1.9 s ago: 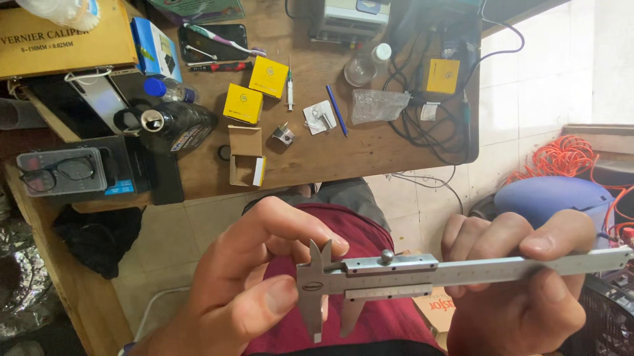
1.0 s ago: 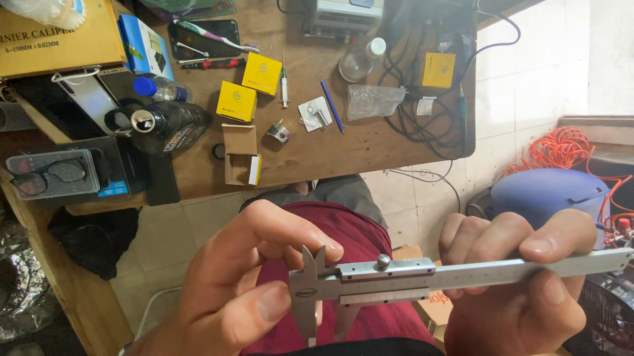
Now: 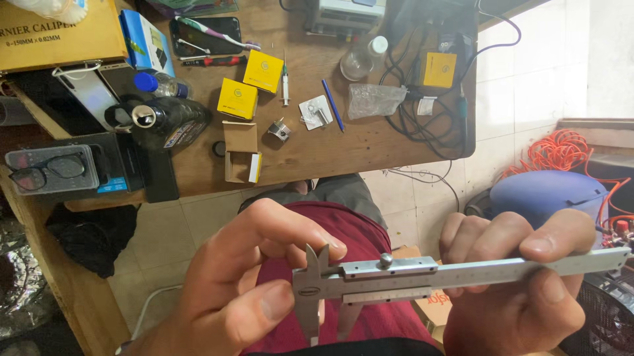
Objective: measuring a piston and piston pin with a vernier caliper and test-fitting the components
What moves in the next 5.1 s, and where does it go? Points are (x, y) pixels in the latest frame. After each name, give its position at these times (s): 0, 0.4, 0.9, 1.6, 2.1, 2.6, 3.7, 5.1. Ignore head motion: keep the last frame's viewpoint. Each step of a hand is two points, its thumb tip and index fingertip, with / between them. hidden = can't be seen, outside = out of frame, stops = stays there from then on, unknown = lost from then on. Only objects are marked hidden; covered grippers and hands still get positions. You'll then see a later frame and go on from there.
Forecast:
steel vernier caliper: (424, 278) (425, 277) (428, 272) (412, 205) (385, 194) (384, 184) (407, 171) (409, 173)
left hand: (288, 290)/(323, 245) (292, 291)/(324, 247) (292, 285)/(329, 242) (281, 213)/(316, 178) (325, 184)/(337, 182) (349, 180)/(352, 175) (389, 165)/(375, 167) (381, 164)/(379, 163)
right hand: (550, 280)/(530, 260) (548, 277)/(529, 258) (549, 274)/(528, 254) (497, 209)/(495, 195) (409, 259)/(415, 241) (378, 200)/(393, 181) (394, 183)/(410, 165) (389, 185)/(410, 165)

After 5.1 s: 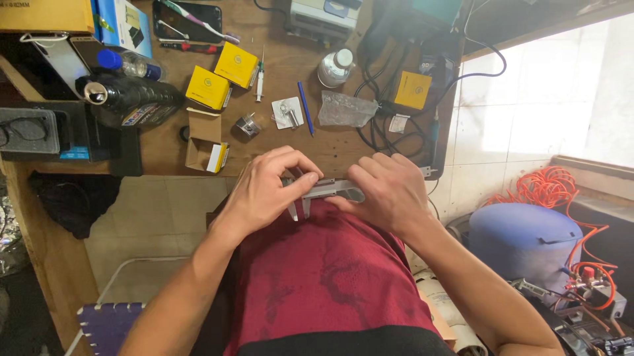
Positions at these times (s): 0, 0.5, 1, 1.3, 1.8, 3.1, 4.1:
steel vernier caliper: (347, 188) (350, 182) (355, 185) (375, 191) (374, 191) (376, 174) (376, 173)
small metal piston: (247, 126) (247, 126) (247, 126) (247, 126) (247, 126) (247, 126) (284, 153)
left hand: (316, 175)/(316, 174) (296, 162)/(293, 174) (284, 154)/(280, 179) (278, 121)/(284, 107) (280, 118)/(279, 102) (300, 145)/(296, 138) (283, 158)/(278, 148)
right hand: (330, 196)/(352, 181) (338, 191)/(351, 177) (340, 201)/(370, 186) (372, 198)/(388, 190) (376, 198)/(383, 190) (379, 181)/(391, 174) (377, 180)/(388, 173)

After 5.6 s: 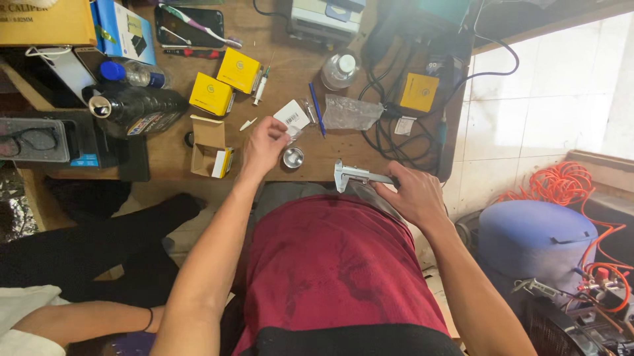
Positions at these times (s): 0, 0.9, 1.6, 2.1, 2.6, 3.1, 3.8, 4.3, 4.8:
steel vernier caliper: (378, 178) (372, 176) (364, 199) (337, 216) (368, 195) (356, 134) (308, 149) (292, 141) (322, 153)
piston pin in clear plastic bag: (310, 113) (310, 113) (310, 113) (310, 113) (303, 122) (320, 154) (264, 156) (216, 139) (197, 144)
small clear bag of circlips: (292, 133) (274, 155) stops
left hand: (287, 140)/(285, 131) (268, 161)/(264, 148) (290, 136)/(277, 114) (294, 116)/(300, 103) (296, 123)/(297, 118) (312, 156)/(307, 147) (252, 150)/(254, 135) (211, 122)/(205, 96) (192, 133)/(188, 116)
right hand: (375, 186)/(388, 179) (369, 184)/(384, 177) (361, 206)/(376, 200) (340, 221)/(354, 221) (363, 200)/(376, 204) (325, 165)/(335, 154) (304, 159)/(311, 154) (314, 157)/(313, 152) (332, 160)/(342, 155)

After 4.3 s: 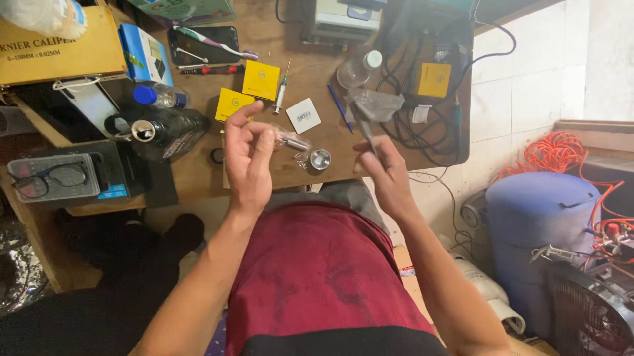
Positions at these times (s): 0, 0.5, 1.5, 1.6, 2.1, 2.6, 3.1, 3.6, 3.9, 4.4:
steel vernier caliper: (368, 133) (359, 149) (345, 155) stops
piston pin in clear plastic bag: (293, 142) (257, 155) (270, 171) (299, 179) (298, 167) (303, 163) (319, 169) (313, 189) (310, 198) hidden
left hand: (267, 130)/(256, 106) (238, 146)/(230, 130) (283, 178)/(289, 150) (296, 190)/(310, 155) (276, 164)/(275, 143) (295, 167)/(297, 167) (313, 164)/(307, 173) (312, 179)/(302, 194) (301, 170)/(302, 190) (303, 164)/(297, 163)
right hand: (361, 153)/(356, 148) (358, 157)/(366, 151) (348, 151)/(362, 140) (339, 145)/(328, 136) (309, 176)/(316, 161) (311, 175)/(311, 164) (318, 166)/(326, 169) (314, 188)/(316, 181) (325, 175)/(321, 173) (358, 159)/(364, 149)

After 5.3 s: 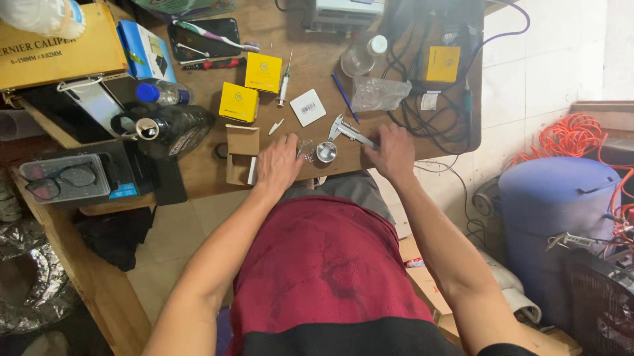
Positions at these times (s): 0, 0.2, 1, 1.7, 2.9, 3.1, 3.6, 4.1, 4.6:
piston pin in clear plastic bag: hidden hidden (315, 177) (311, 212) (298, 185) (301, 182) (312, 205) (313, 204) (323, 201)
left hand: (303, 157)/(293, 149) (300, 150)/(297, 148) (302, 167)/(308, 170) (311, 202)/(306, 197) (263, 167)/(280, 182) (276, 178)/(288, 173) (306, 195)/(289, 174) (300, 182)/(280, 162) (306, 235)/(303, 171)
right hand: (364, 147)/(376, 140) (360, 141)/(370, 137) (316, 171)/(321, 168) (309, 203)/(320, 204) (315, 200)/(308, 229) (319, 201)/(303, 227) (308, 219)/(315, 191) (313, 199)/(315, 190) (325, 190)/(322, 206)

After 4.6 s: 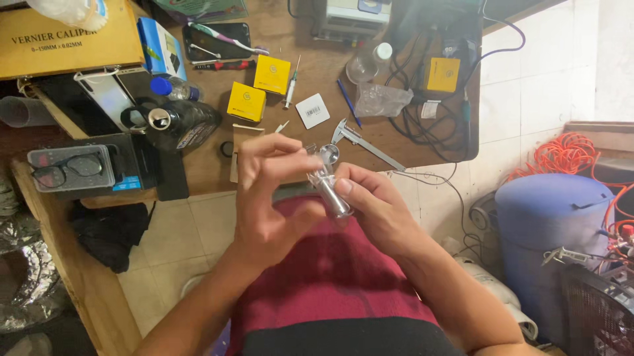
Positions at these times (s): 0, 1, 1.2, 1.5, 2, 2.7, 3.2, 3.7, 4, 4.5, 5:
piston pin in clear plastic bag: (332, 196) (339, 189) (329, 183) (335, 210) (321, 205) (330, 203) (334, 200) (329, 199) (333, 197) (342, 210) (342, 207)
left hand: (319, 218)/(317, 160) (320, 181)/(317, 175) (323, 176)/(321, 172) (325, 184)/(332, 182) (327, 199)/(313, 183) (329, 203)/(323, 197) (332, 201)/(329, 196) (326, 196)/(323, 199) (327, 197)/(326, 198) (338, 206)/(337, 205) (341, 199)/(338, 204)
right hand: (335, 184)/(330, 201) (332, 203)/(332, 177) (332, 194)/(330, 182) (336, 187)/(328, 187) (326, 210)/(329, 202) (330, 203)/(335, 207) (334, 199)/(337, 205) (329, 200)/(336, 205) (335, 196)/(340, 202) (344, 210)/(350, 206) (348, 210)/(349, 212)

